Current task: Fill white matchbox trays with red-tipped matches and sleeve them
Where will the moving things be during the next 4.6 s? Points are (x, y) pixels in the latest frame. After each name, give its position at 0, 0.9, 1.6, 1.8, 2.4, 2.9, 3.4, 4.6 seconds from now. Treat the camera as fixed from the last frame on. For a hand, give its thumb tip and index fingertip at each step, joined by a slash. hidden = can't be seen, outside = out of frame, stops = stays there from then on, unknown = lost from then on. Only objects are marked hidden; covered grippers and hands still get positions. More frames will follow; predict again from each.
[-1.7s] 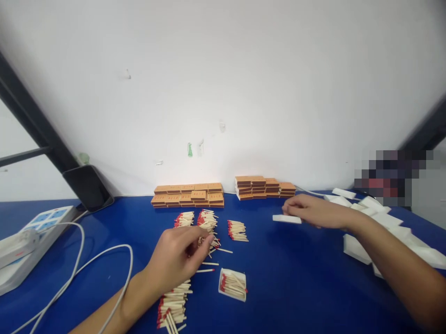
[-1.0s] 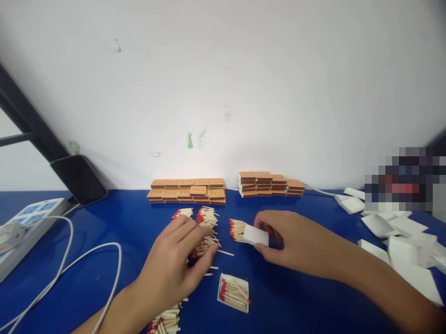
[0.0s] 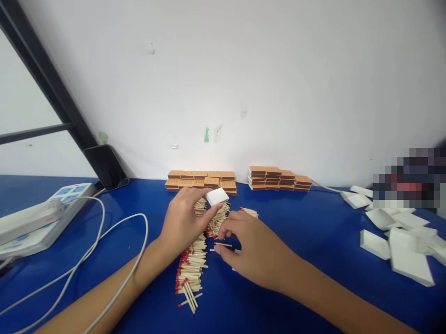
white matchbox tray: (217, 197) (216, 198) (217, 198) (217, 198) (219, 200) (219, 200) (220, 202) (230, 215)
white tray filled with matches: (247, 267) (247, 267) (247, 267) (247, 267) (247, 267) (247, 267) (247, 277) (248, 275)
red-tipped match: hidden hidden (221, 242) (221, 242) (226, 240) (219, 251) (217, 249) (238, 213)
left hand: (218, 204)/(216, 192) (218, 205)/(215, 194) (220, 205)/(216, 194) (220, 206)/(218, 195) (222, 207)/(219, 195) (222, 207)/(220, 196) (223, 210)/(219, 196) (231, 226)/(229, 207)
right hand: (224, 245)/(225, 245) (241, 217)/(236, 216) (227, 241)/(228, 245) (228, 241)/(228, 242) (232, 237)/(237, 244) (226, 251)/(230, 253) (227, 247)/(229, 251) (248, 209)/(248, 215)

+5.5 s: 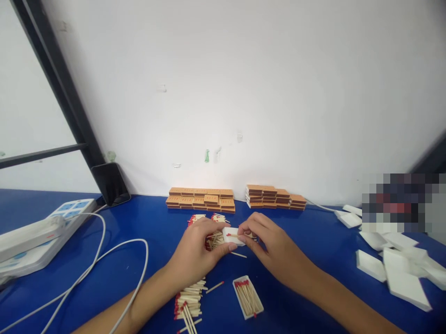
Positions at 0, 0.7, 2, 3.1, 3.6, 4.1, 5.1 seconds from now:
white matchbox tray: (233, 237) (234, 229) (234, 241) (236, 231) (222, 215) stops
red-tipped match: (233, 236) (248, 216) hidden hidden hidden hidden hidden
red-tipped match: (239, 255) (239, 255) (239, 255) (239, 255) (237, 256) (219, 265) (220, 265)
left hand: (234, 245)/(232, 226) (233, 234)/(228, 223) (232, 228)/(226, 253) (229, 239)/(229, 222) (224, 226)/(218, 215) stops
right hand: (243, 233)/(240, 239) (256, 217)/(255, 221) (244, 237)/(241, 237) (240, 240)/(243, 224) (240, 254)/(247, 260) (223, 262)/(225, 266) (227, 261)/(230, 265)

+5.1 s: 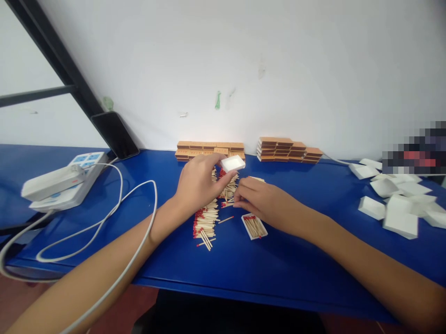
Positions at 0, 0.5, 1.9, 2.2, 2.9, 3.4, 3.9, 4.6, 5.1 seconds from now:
white matchbox tray: (233, 163) (234, 163) (232, 169) (235, 171) (234, 174) (236, 176) (245, 187) (233, 167) (235, 168)
red-tipped match: (229, 204) (227, 206) (246, 197) (244, 199) (248, 198) (244, 199) (246, 186) hidden hidden
left hand: (234, 172)/(228, 161) (235, 173)/(229, 161) (234, 178)/(229, 164) (235, 180)/(230, 167) (235, 183)/(228, 171) (237, 184)/(230, 172) (244, 195)/(241, 180) (235, 173)/(230, 164) (236, 175)/(231, 164)
right hand: (235, 201)/(238, 204) (233, 205)/(235, 207) (258, 186)/(261, 192) (249, 197)/(251, 198) (257, 188)/(259, 196) (249, 199)/(255, 204) (254, 184)/(256, 188) (243, 201)/(242, 200) (239, 194)/(241, 196)

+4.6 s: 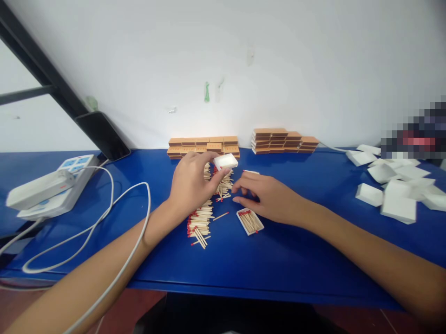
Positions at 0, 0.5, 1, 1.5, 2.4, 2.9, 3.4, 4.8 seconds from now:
white matchbox tray: (225, 162) (227, 163) (225, 166) (227, 167) (229, 167) (230, 167) (229, 168) (231, 171)
small bunch of red-tipped matches: hidden (229, 189) (245, 187) (246, 192) (250, 196) stops
left hand: (227, 169)/(221, 159) (228, 170)/(223, 159) (228, 173)/(221, 161) (229, 173)/(221, 161) (230, 174)/(222, 162) (231, 176)/(225, 163) (231, 175)/(225, 163) (233, 179)/(226, 165)
right hand: (237, 196)/(236, 195) (234, 189)/(236, 191) (253, 182)/(257, 187) (256, 191)/(260, 193) (254, 194)/(256, 195) (246, 183)/(247, 184) (251, 178)/(254, 181) (251, 190)/(247, 197)

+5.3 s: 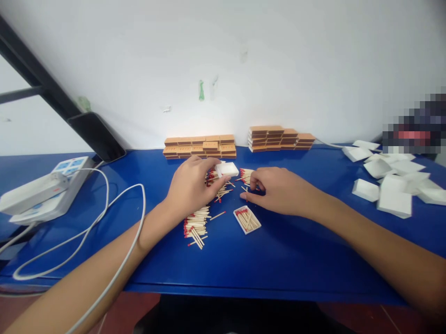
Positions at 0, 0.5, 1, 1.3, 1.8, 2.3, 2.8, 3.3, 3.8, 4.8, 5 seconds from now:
white matchbox tray: (227, 170) (228, 169) (228, 170) (228, 171) (234, 177) (238, 182) stops
small bunch of red-tipped matches: (245, 190) (247, 186) (248, 187) (247, 181) (237, 176) (239, 181) (240, 173) (241, 173) (242, 176) (240, 180) (239, 180)
left hand: (229, 178)/(221, 163) (230, 177)/(221, 164) (230, 179)/(223, 165) (230, 179)/(222, 165) (236, 186)/(230, 172) (241, 190)/(234, 177) (238, 187)/(232, 171) (240, 188)/(233, 173) stops
right hand: (244, 193)/(258, 192) (253, 186)/(259, 191) (251, 188)/(260, 191) (252, 180)/(259, 185) (247, 177)/(249, 181) (246, 180)/(249, 184) (246, 172)/(250, 176) (245, 177)/(238, 171) (247, 179)/(232, 174) (241, 174)/(242, 174) (241, 174)/(244, 173)

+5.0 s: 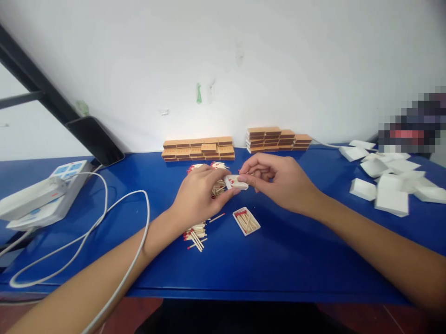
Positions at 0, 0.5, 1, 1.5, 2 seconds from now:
white matchbox tray: (236, 183) (237, 181) (238, 178) (224, 166) (225, 168)
small bunch of red-tipped matches: (238, 183) (236, 180) (237, 177) (225, 167) (225, 169)
left hand: (239, 192)/(233, 178) (240, 190)/(234, 174) (241, 188)/(235, 171) (227, 173)/(220, 161) (225, 175)/(220, 161)
right hand: (240, 177)/(242, 176) (238, 179)/(243, 178) (241, 174)/(242, 176) (243, 183)/(244, 186) (247, 180)/(247, 183)

